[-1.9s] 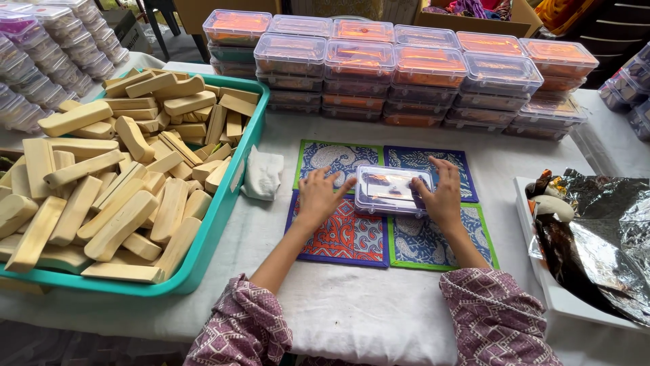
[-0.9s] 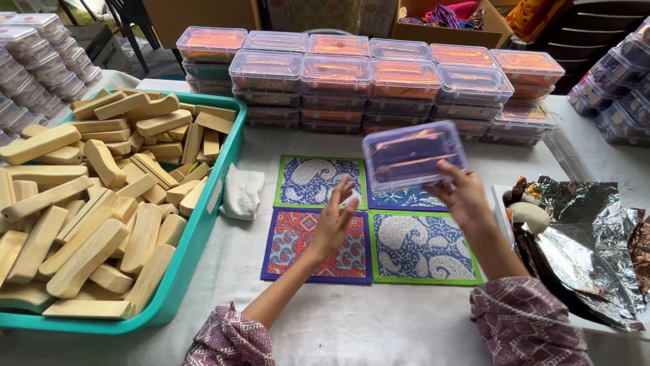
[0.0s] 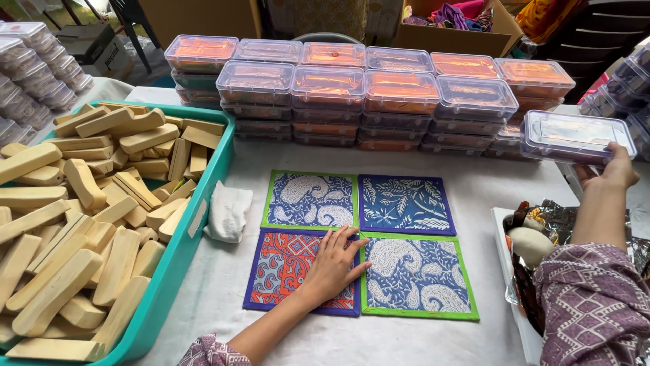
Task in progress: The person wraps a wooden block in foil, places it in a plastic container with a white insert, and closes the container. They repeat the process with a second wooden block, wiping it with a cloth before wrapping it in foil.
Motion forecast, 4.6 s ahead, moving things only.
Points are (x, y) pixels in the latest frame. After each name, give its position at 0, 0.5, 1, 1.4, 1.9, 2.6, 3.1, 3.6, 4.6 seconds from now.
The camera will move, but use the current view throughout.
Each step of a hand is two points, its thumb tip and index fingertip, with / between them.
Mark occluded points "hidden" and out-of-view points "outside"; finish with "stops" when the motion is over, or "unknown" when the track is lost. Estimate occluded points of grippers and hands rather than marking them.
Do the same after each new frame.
clear lidded plastic container: (577, 137) (545, 132) (543, 123) (542, 123) (547, 126) (562, 128) stops
white wiping cloth: (229, 212) (229, 212) (229, 212) (229, 212) (229, 212) (229, 212) (233, 207) (357, 224) (363, 232)
left hand: (370, 265)/(366, 238) (374, 266)/(369, 241) (374, 264)/(369, 239) (374, 265)/(370, 239) (374, 267)/(370, 241) (380, 265)/(373, 241) (264, 205)/(260, 192) (351, 235)/(334, 200) (168, 192)/(157, 181)
right hand: (612, 142)/(619, 157) (568, 139)/(568, 140) (558, 129)/(561, 133) (555, 130)/(565, 138) (548, 136)/(557, 139) (403, 132)/(441, 103) (361, 217)/(371, 195) (379, 201)/(356, 200) (378, 214)/(388, 196)

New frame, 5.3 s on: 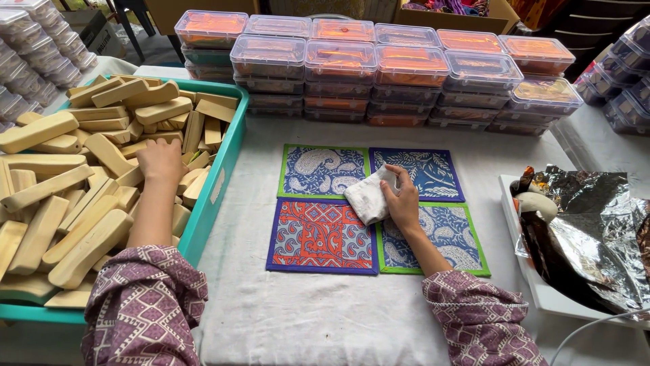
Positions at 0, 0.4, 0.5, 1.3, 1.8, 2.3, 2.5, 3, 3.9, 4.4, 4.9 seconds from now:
white wiping cloth: (370, 196) (369, 195) (368, 196) (385, 188) (377, 195) (383, 189) (401, 177) (396, 179) (371, 188) (374, 184) (372, 179)
pale wooden block: hidden hidden hidden (353, 176) (361, 190) (370, 184) (370, 181) (349, 152) (347, 154) (375, 164) (386, 188)
pale wooden block: hidden hidden hidden (334, 184) (346, 187) hidden hidden hidden (348, 201) stops
left hand: (186, 170)/(173, 151) (189, 169)/(177, 150) (190, 170)/(179, 155) (354, 150)/(334, 135) (351, 186)/(338, 166) (377, 194)/(363, 173) (366, 187)/(361, 171) (342, 163)/(325, 155) (338, 161)/(328, 155) (362, 171)/(342, 157) (392, 215)/(390, 174)
right hand: (381, 181)/(386, 166) (382, 180)/(386, 165) (381, 180)/(386, 165) (398, 175)/(405, 158) (370, 188)/(387, 177) (390, 177)/(393, 178) (417, 164)/(410, 164) (443, 162)/(403, 157) (375, 190)/(381, 161) (411, 161)/(389, 149) (389, 167)/(385, 158)

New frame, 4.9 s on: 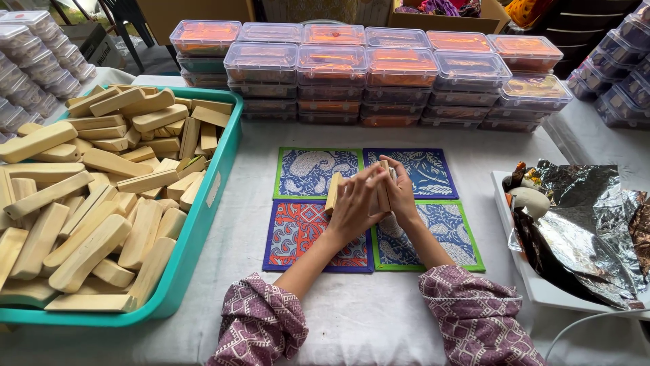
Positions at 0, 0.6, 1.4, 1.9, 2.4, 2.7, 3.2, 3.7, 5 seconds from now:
white wiping cloth: (367, 181) (365, 174) (378, 184) (404, 167) (369, 189) (405, 171) (399, 172) (371, 195) (378, 177)
pale wooden block: (382, 189) (372, 181) (359, 171) (396, 183) (358, 171) (388, 182) (387, 188) (365, 168) (370, 184)
left hand: (389, 215)/(385, 175) (377, 199)/(348, 157) (370, 190)/(331, 147) (389, 202)/(381, 193) (370, 195)/(344, 149) (370, 184)/(365, 162) (379, 203)/(365, 164) (375, 197)/(351, 152) (383, 213)/(364, 160)
right hand: (384, 169)/(380, 160) (394, 167)/(378, 153) (377, 174)/(371, 166) (417, 163)/(405, 163) (373, 176)/(366, 173) (409, 164)/(404, 163) (410, 165)/(396, 165) (375, 176)/(367, 172) (377, 174)/(372, 165)

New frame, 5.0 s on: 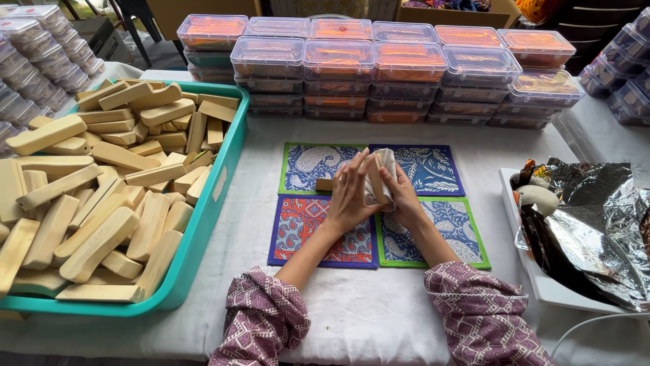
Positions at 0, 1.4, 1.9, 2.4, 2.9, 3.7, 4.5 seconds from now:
white wiping cloth: (384, 173) (395, 163) (392, 162) (399, 168) (408, 159) (388, 162) (416, 155)
pale wooden block: (376, 180) (388, 171) (382, 174) (375, 174) (402, 185) (371, 190) (360, 187)
pale wooden block: (326, 184) (326, 184) (326, 184) (326, 184) (326, 184) hidden (403, 183)
left hand: (389, 209)/(371, 156) (389, 199)/(377, 163) (384, 189)/(367, 154) (377, 177)/(360, 163) (399, 208)/(403, 194) (366, 177)/(357, 164) (403, 196)/(401, 181)
right hand: (383, 170)/(378, 161) (397, 163)/(387, 162) (395, 163)/(385, 169) (411, 159)/(393, 165) (418, 162)/(404, 159) (395, 165)/(390, 163) (423, 156)/(410, 158)

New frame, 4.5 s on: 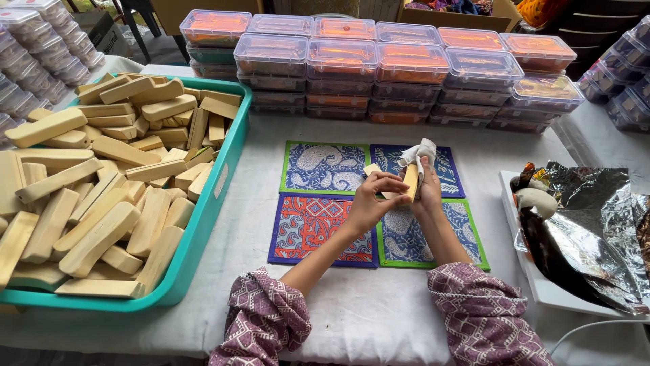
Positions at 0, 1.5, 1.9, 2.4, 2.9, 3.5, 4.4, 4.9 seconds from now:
white wiping cloth: (419, 157) (422, 152) (415, 155) (389, 168) (424, 155) (393, 162) (388, 168) (389, 168)
pale wooden block: (410, 183) (410, 188) (411, 189) (368, 166) (413, 185) (374, 169) (378, 179) (369, 178)
left hand: (407, 196)/(405, 182) (396, 194)/(398, 172) (404, 217)/(404, 197) (377, 183)/(352, 147) (404, 209)/(402, 194) (379, 184)/(362, 157) (370, 182)/(361, 161) (371, 180)/(358, 174)
right hand: (427, 157)/(413, 159) (431, 154)/(421, 154) (431, 159)/(408, 156) (394, 167)/(385, 164) (440, 160)/(417, 158) (393, 167)/(388, 165) (390, 170)/(393, 170) (397, 167)/(388, 166)

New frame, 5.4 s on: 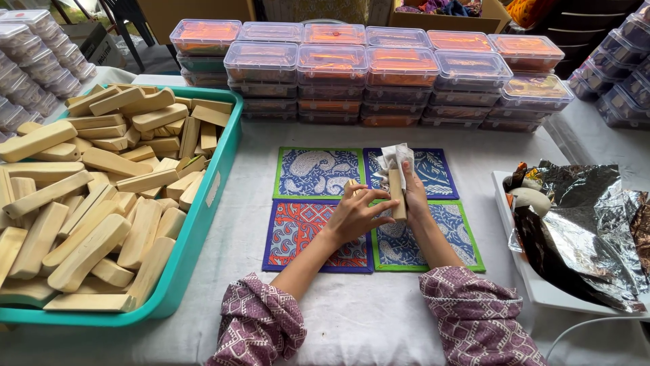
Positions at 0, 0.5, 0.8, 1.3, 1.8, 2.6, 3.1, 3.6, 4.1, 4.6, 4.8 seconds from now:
white wiping cloth: (397, 160) (383, 170) (388, 164) (301, 150) (270, 164) stops
pale wooden block: (352, 188) (352, 188) (352, 188) (352, 188) (352, 188) (356, 194) (365, 180) (366, 180) (372, 180) (372, 190) (367, 192)
pale wooden block: (397, 194) (372, 175) (366, 191) (363, 189) (377, 173) (380, 175) (377, 179) (380, 181) (378, 178) (378, 185) (373, 187)
left hand: (393, 222)/(399, 201) (372, 192)/(353, 158) (373, 196)/(362, 164) (299, 161)/(293, 149) (352, 189)/(338, 166) (372, 214)/(355, 175) (377, 207)/(358, 159) (373, 212)/(365, 158) (363, 182)/(344, 144) (366, 195)/(361, 179) (361, 200)/(354, 183)
right hand: (409, 162)/(393, 164) (383, 173)/(381, 166) (390, 168)/(392, 157) (368, 183)/(376, 164) (383, 178)/(385, 165) (386, 175)/(392, 164) (378, 176)/(372, 168) (377, 179)/(373, 169) (370, 184)/(381, 157) (377, 202)/(377, 174) (378, 202)/(377, 178)

